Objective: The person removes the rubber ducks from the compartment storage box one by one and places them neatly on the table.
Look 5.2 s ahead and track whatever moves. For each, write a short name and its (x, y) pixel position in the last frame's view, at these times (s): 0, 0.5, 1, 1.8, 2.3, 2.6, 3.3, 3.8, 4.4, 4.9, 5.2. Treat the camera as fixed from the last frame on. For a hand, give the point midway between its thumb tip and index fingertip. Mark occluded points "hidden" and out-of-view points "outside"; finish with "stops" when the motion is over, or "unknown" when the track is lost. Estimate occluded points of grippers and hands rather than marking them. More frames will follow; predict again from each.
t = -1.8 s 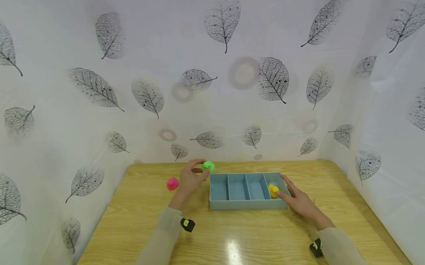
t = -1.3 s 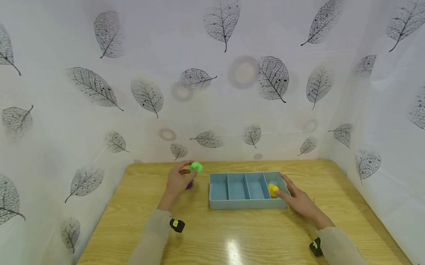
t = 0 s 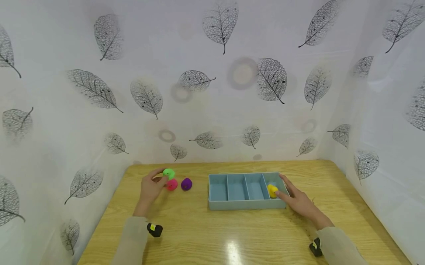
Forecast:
green rubber duck: (169, 174) (164, 176) (160, 177) (160, 182) stops
left hand: (166, 173) (161, 174) (157, 175) (156, 180) (157, 182) (157, 183) (156, 182) (154, 171) (179, 161) (208, 164) (226, 169)

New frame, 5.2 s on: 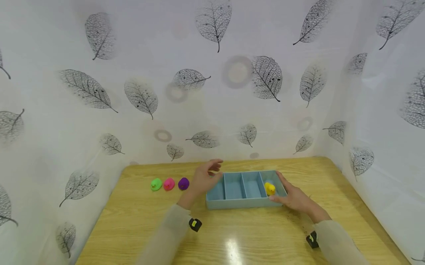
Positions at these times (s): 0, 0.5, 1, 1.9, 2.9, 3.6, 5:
left hand: (222, 168) (248, 175) (259, 177) (271, 183) (273, 188) (273, 190) (274, 186)

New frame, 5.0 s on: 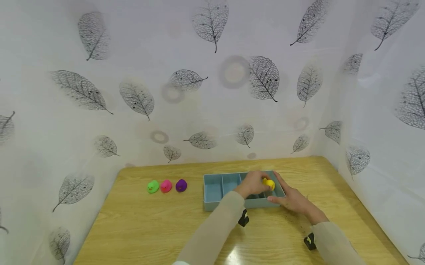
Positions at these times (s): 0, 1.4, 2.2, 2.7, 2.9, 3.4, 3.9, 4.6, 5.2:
yellow rubber duck: (269, 184) (258, 174) (242, 171) (231, 171) (225, 171) (209, 171) (194, 172) (169, 177) (156, 179)
left hand: (272, 186) (262, 174) (244, 169) (233, 170) (227, 169) (210, 168) (194, 170) (168, 175) (154, 177)

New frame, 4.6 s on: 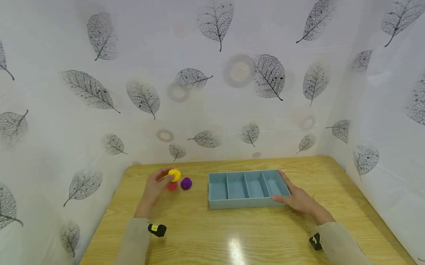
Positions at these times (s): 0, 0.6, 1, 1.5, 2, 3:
yellow rubber duck: (174, 175) (161, 177) (153, 177) (147, 179) (146, 182) (146, 185)
left hand: (173, 173) (159, 175) (150, 175) (144, 177) (143, 180) (143, 183)

